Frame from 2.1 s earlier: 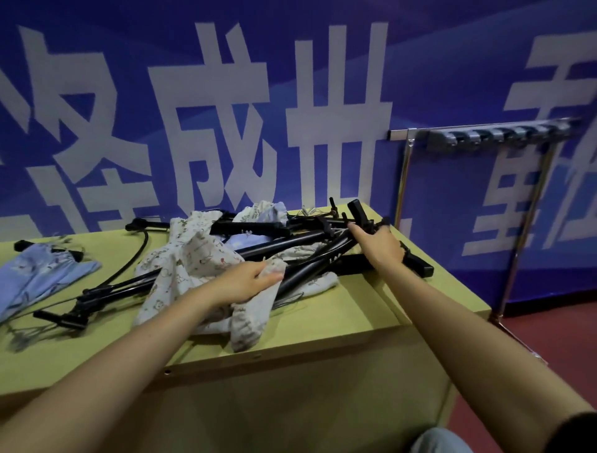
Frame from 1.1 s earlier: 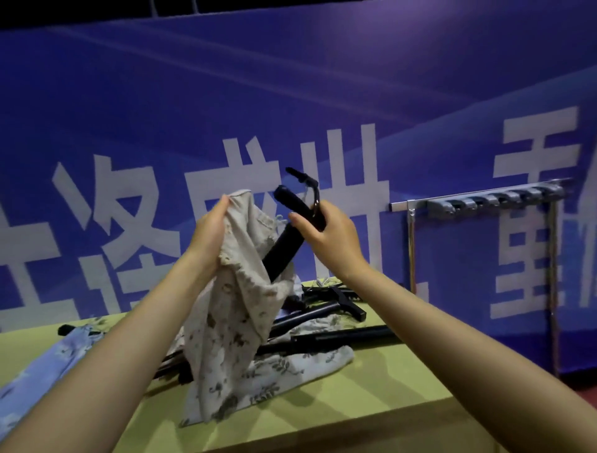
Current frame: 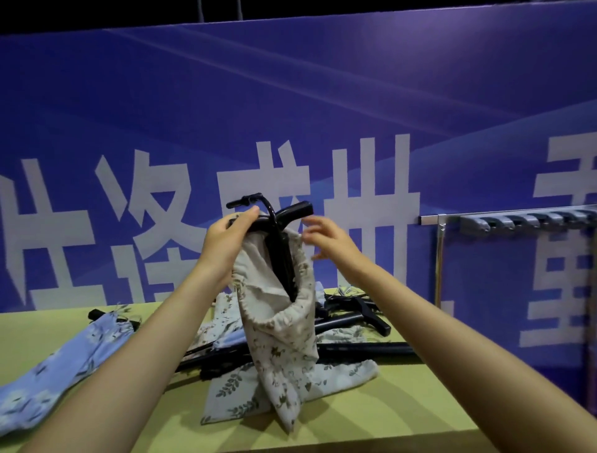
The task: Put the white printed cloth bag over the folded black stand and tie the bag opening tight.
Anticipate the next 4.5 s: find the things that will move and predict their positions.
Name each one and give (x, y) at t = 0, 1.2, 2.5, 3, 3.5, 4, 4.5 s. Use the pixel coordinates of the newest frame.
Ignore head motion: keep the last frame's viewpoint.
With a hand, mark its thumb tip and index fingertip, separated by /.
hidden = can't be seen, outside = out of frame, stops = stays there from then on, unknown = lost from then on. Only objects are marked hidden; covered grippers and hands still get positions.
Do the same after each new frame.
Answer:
white animal-print drawstring bag: (278, 327) (265, 332) (291, 320) (278, 332) (271, 303) (264, 312) (273, 314)
black T-handled folded stand: (282, 262) (265, 262) (297, 250) (287, 249) (277, 221) stops
left hand: (257, 208)/(265, 216) (235, 207)/(244, 221) (258, 266)/(244, 285) (239, 246)/(244, 248) (216, 170)/(222, 171) (266, 208)/(261, 199) (266, 210)/(267, 210)
right hand: (300, 236)/(299, 222) (296, 228)/(309, 240) (305, 204)/(305, 209) (295, 207)/(297, 207) (285, 212)/(277, 210) (292, 196)/(282, 210) (333, 194)/(317, 187)

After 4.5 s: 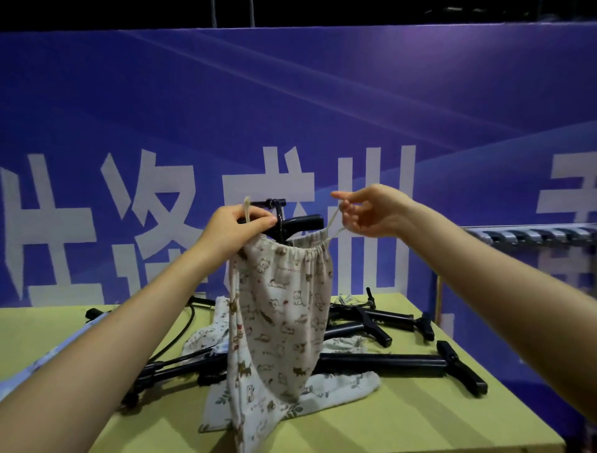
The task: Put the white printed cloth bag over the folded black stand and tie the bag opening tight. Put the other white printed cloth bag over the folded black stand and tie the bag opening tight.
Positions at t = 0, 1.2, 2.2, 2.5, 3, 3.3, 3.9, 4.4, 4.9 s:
white animal-print drawstring bag: (280, 322) (273, 319) (316, 328) (272, 300) (93, 346) (78, 366) (72, 366) stops
black T-handled folded stand: (287, 229) (279, 227) (327, 219) (281, 193) (129, 225) (129, 279) (120, 303) stops
white animal-print drawstring bag: (210, 332) (210, 332) (210, 332) (210, 332) (210, 332) (210, 332) (210, 332) (234, 311) (237, 304)
left hand: (274, 216)/(275, 216) (254, 171)/(259, 187) (317, 275)/(329, 284) (259, 235)/(273, 255) (94, 281)/(119, 295) (93, 311)/(96, 330) (181, 307)/(189, 302) (246, 326)/(247, 321) (228, 303)/(225, 319)
right hand: (341, 203)/(325, 195) (271, 241)/(275, 214) (334, 243)/(328, 208) (307, 243)/(304, 222) (109, 293)/(112, 291) (102, 320)/(107, 312) (206, 318)/(200, 322) (311, 344)/(312, 341) (295, 332)/(312, 349)

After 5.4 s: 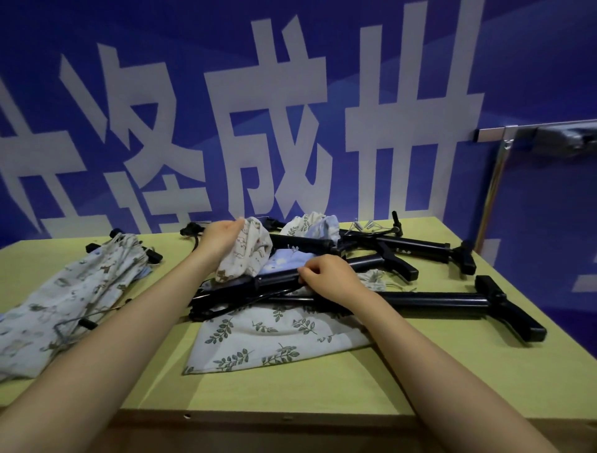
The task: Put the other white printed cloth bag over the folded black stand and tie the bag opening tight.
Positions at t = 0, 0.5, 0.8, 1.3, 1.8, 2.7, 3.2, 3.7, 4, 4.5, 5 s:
white animal-print drawstring bag: (244, 250) (293, 212) (353, 226) (315, 229) (319, 238) (306, 222) (306, 230) (308, 231) (307, 235) (311, 239) (313, 223)
left hand: (241, 216)/(246, 228) (264, 166)/(266, 188) (317, 176)/(307, 202) (270, 196)/(267, 209) (303, 224)/(280, 228) (304, 216)/(316, 222) (313, 221)/(331, 234) (305, 230)/(318, 227) (309, 235)/(320, 231) (324, 243)/(330, 239) (276, 226)/(284, 218)
right hand: (302, 266)/(309, 285) (340, 224)/(325, 243) (377, 223)/(360, 216) (359, 203)/(354, 210) (379, 198)/(357, 211) (332, 222)/(317, 230) (330, 227)/(323, 233) (329, 231)/(333, 240) (315, 238)/(319, 249) (325, 234)/(323, 242) (356, 237)/(347, 231)

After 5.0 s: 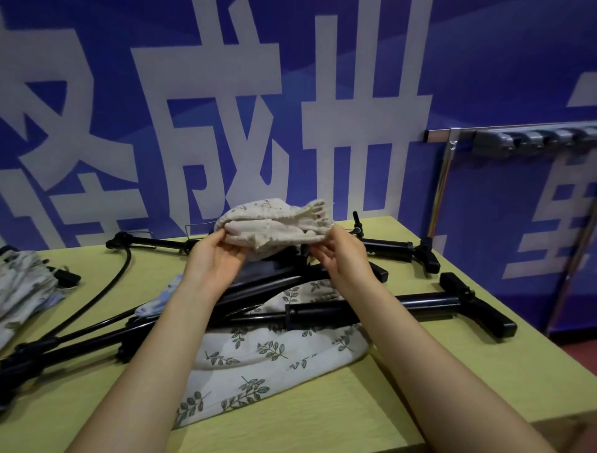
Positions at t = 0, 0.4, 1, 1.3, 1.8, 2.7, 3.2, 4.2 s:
white animal-print drawstring bag: (275, 226) (283, 250) (292, 264) (296, 263) (300, 263) (294, 263) (264, 258) (225, 245)
left hand: (231, 231)/(241, 221) (280, 243)/(250, 194) (272, 233)/(280, 250) (271, 231)/(277, 237) (275, 233)/(283, 240) (264, 229)/(273, 235) (242, 222)/(255, 226) (173, 217)/(188, 216)
right hand: (323, 239)/(313, 234) (314, 227)/(302, 234) (330, 224)/(327, 252) (386, 280)/(386, 282) (373, 297)/(372, 294) (374, 288)/(372, 292) (275, 241)/(273, 242) (289, 252)/(281, 256)

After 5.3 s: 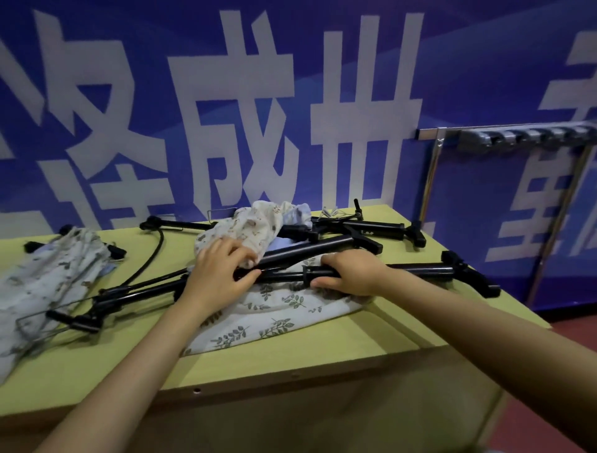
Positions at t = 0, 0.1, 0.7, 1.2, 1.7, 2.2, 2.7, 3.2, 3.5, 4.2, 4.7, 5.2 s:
white animal-print drawstring bag: (241, 232) (241, 232) (241, 232) (241, 232) (246, 235) (257, 218) stops
black T-handled folded stand: (340, 276) (340, 275) (348, 265) (360, 257) (348, 282) (344, 287) (344, 287) (343, 286) (343, 285) (348, 286) (344, 283) (343, 281)
black T-handled folded stand: (233, 271) (231, 275) (226, 252) (238, 256) (234, 269) (234, 269) (235, 270) (238, 271) (235, 269) (221, 235) (216, 237) (221, 256)
left hand: (258, 270)/(254, 259) (248, 283)/(244, 253) (198, 252)/(189, 255) (187, 268)/(183, 267) (192, 237)/(209, 241) (254, 235)/(265, 238) (269, 256)/(269, 249) (288, 258)/(279, 254) (291, 256)/(278, 256) (271, 216)/(269, 205) (262, 217)/(248, 219) (271, 238)/(258, 239)
right hand: (309, 279)/(326, 272) (309, 277)/(326, 271) (320, 269)/(333, 268) (339, 260)/(349, 261) (330, 289)/(339, 278) (307, 255)/(302, 251) (308, 263)/(304, 264) (311, 260)/(317, 268) (313, 268)/(326, 262) (332, 246)/(335, 240) (333, 220)/(332, 223) (342, 209)/(337, 211)

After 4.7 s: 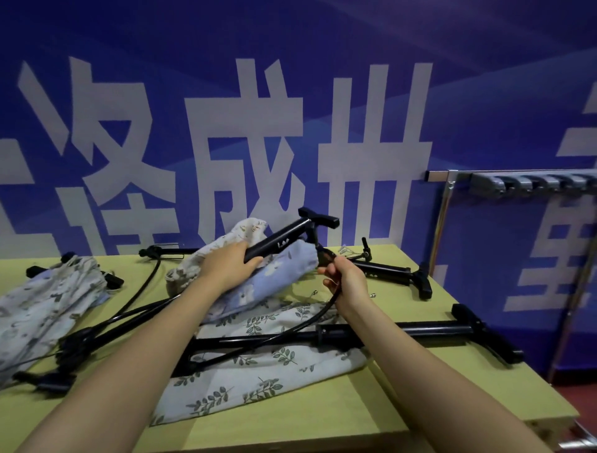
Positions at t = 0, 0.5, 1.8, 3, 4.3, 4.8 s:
black T-handled folded stand: (340, 336) (339, 333) (344, 336) (356, 326) (374, 315) (414, 317)
black T-handled folded stand: (210, 276) (213, 296) (211, 314) stops
left hand: (262, 255)/(247, 256) (269, 277)/(257, 276) (278, 335)/(273, 336) (186, 273)/(186, 267) (289, 291)/(271, 277) (316, 270)/(330, 272)
right hand: (334, 263)/(332, 267) (344, 252)/(337, 255) (388, 309)/(411, 296) (505, 322)/(495, 346) (518, 322)/(503, 344) (514, 321)/(499, 337)

